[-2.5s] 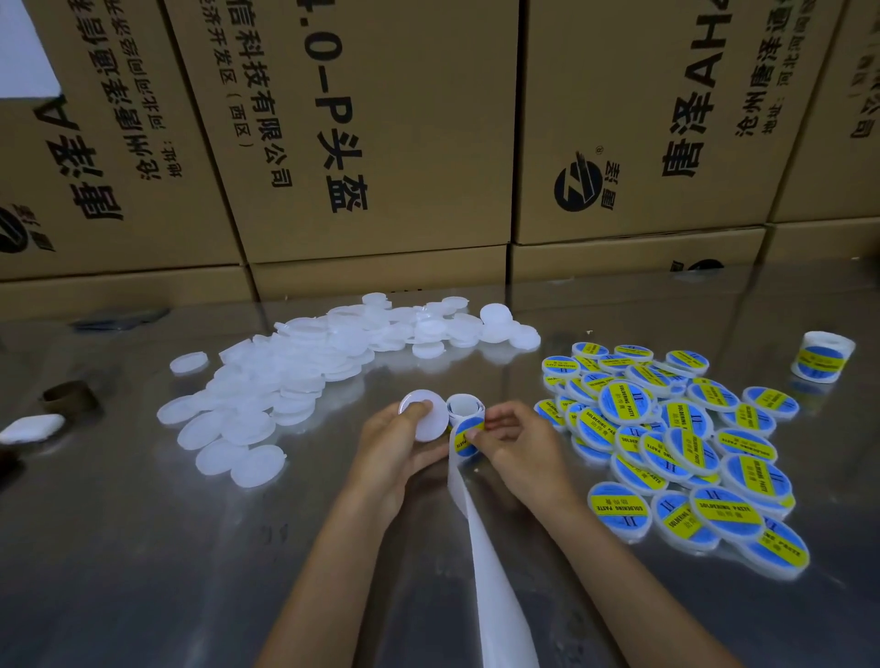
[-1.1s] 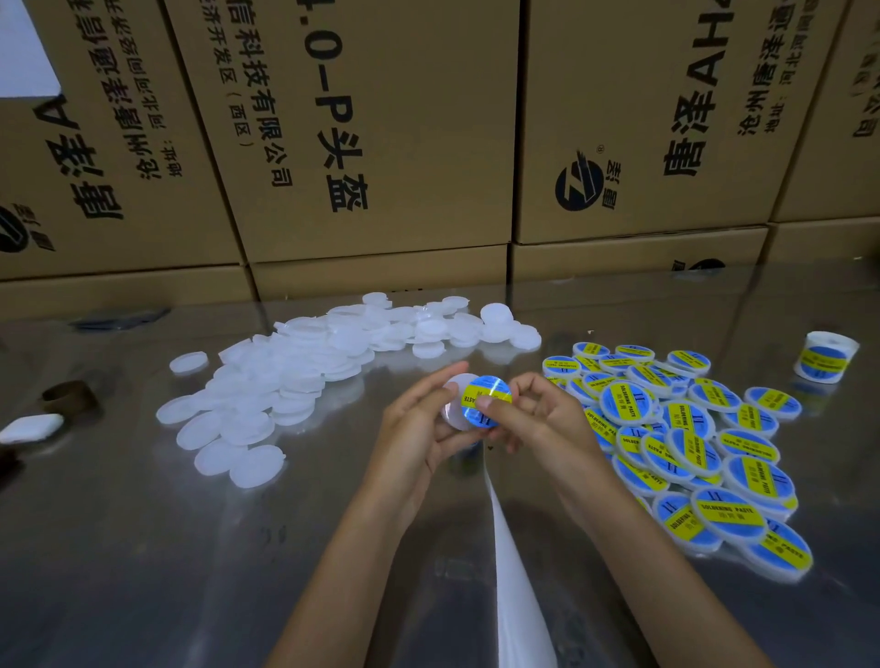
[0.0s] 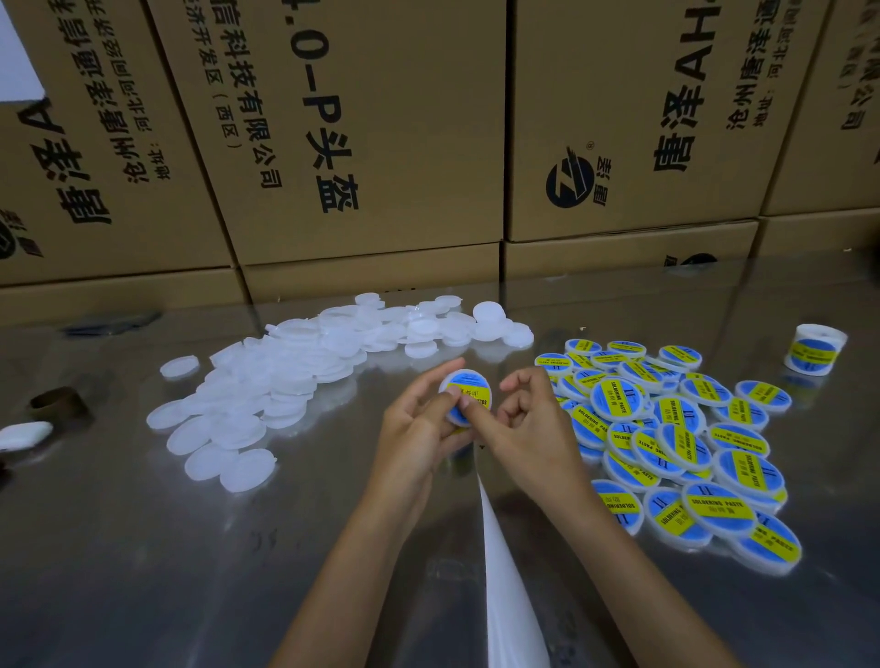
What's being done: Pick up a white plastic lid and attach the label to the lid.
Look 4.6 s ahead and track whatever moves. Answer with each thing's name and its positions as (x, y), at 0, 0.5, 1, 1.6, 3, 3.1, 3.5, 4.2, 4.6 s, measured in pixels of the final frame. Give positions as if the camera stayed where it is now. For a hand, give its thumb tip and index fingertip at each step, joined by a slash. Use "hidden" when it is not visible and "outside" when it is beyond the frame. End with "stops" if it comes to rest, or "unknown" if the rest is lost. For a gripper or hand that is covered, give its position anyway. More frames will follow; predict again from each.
white plastic lid: (465, 397) (475, 397) (461, 413) (482, 418) (464, 415) (464, 416) (465, 407) (572, 411) (634, 412)
round blue and yellow label: (467, 397) (475, 397) (461, 413) (482, 418) (464, 415) (464, 416) (465, 407) (572, 410) (634, 411)
left hand: (456, 390)/(467, 361) (469, 396)/(473, 369) (462, 398)/(457, 384) (483, 428)/(481, 375) (455, 391)/(457, 387) (454, 389)/(460, 382) (461, 401)/(461, 374) (415, 402)/(425, 378) (389, 408)/(405, 387)
right hand: (463, 397)/(500, 395) (494, 382)/(507, 425) (468, 393)/(480, 423) (499, 383)/(507, 427) (443, 433)/(469, 436) (458, 415)/(482, 444) (478, 395)/(495, 441) (589, 387)/(570, 385) (575, 387)/(552, 391)

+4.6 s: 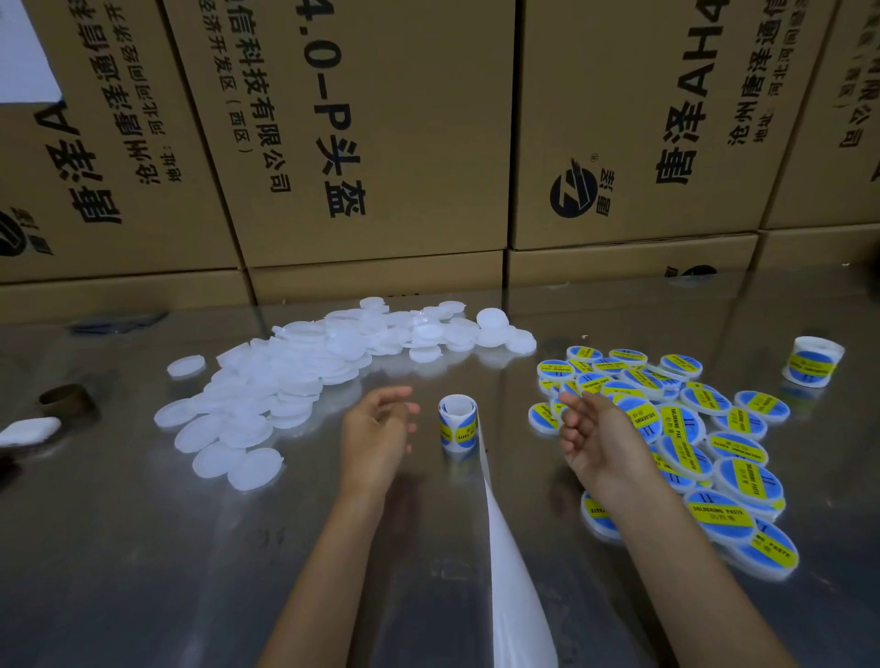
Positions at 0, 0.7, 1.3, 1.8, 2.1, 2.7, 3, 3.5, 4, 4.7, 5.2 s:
white plastic lid: (256, 468) (272, 456) (410, 405) (421, 415) (423, 412) (423, 413) (426, 413) (426, 413) (421, 412) (465, 401) (480, 399)
round blue and yellow label: hidden hidden hidden hidden (473, 430) (465, 443) (467, 444) (465, 448) (478, 457) (479, 400) (485, 401)
label roll with trailing backing strip: (458, 423) (458, 423) (458, 423) (461, 427) (462, 423) (461, 424) (462, 423) (462, 425) (459, 423) (465, 449) (465, 449)
left hand: (396, 411)/(412, 390) (332, 463)/(308, 431) (405, 397)/(404, 376) (428, 420)/(427, 390) (455, 420)/(432, 389) (451, 435)/(431, 393) (453, 438)/(435, 393) (456, 436)/(434, 391) (449, 429)/(431, 389) (451, 386)/(471, 359) (465, 390)/(485, 360)
right hand: (578, 394)/(556, 397) (521, 408)/(506, 423) (497, 423)/(486, 402) (485, 436)/(476, 404) (462, 441)/(478, 422) (465, 444)/(479, 428) (468, 444)/(480, 432) (466, 445)/(486, 447) (473, 457)/(493, 458) (470, 403)/(500, 403) (470, 401)/(504, 408)

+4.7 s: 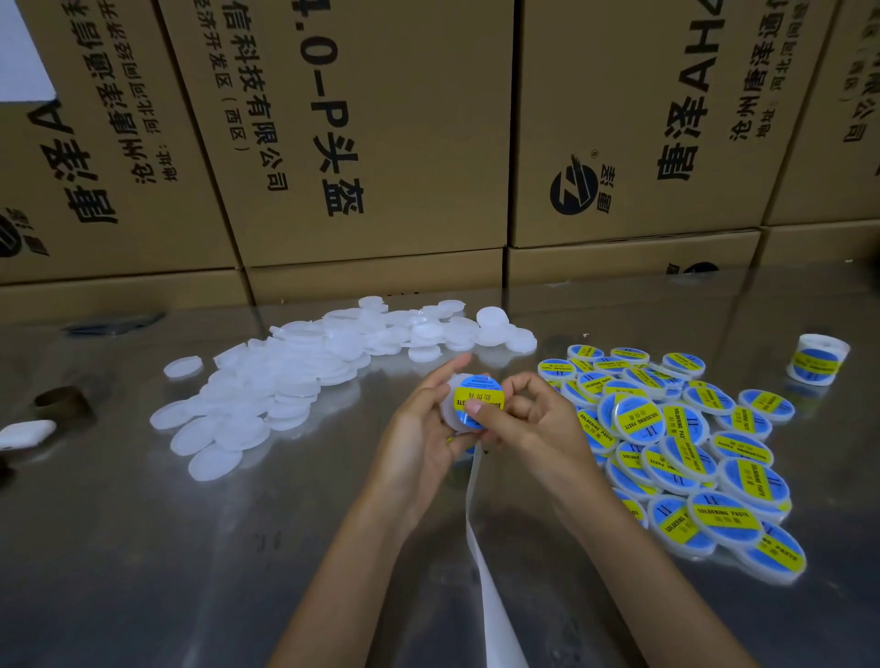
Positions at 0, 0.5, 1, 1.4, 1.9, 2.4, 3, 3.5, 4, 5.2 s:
white plastic lid: (463, 404) (477, 402) (474, 392) (480, 397) (472, 402) (480, 424) (473, 427) (470, 431) (479, 411) (655, 424)
round blue and yellow label: (478, 401) (484, 402) (475, 392) (480, 397) (472, 402) (480, 424) (473, 427) (470, 431) (479, 411) (655, 423)
left hand: (449, 386)/(470, 359) (464, 391)/(485, 360) (462, 381)/(476, 355) (483, 421)/(476, 363) (471, 394)/(465, 373) (486, 421)/(475, 397) (459, 394)/(473, 398) (483, 416)/(472, 405) (477, 414)/(481, 374) (384, 431)/(399, 412)
right hand: (469, 404)/(500, 404) (470, 402)/(504, 409) (466, 396)/(502, 403) (499, 389)/(511, 426) (462, 415)/(505, 433) (499, 392)/(520, 440) (464, 412)/(506, 448) (492, 389)/(490, 446) (487, 398)/(495, 447) (586, 397)/(564, 390)

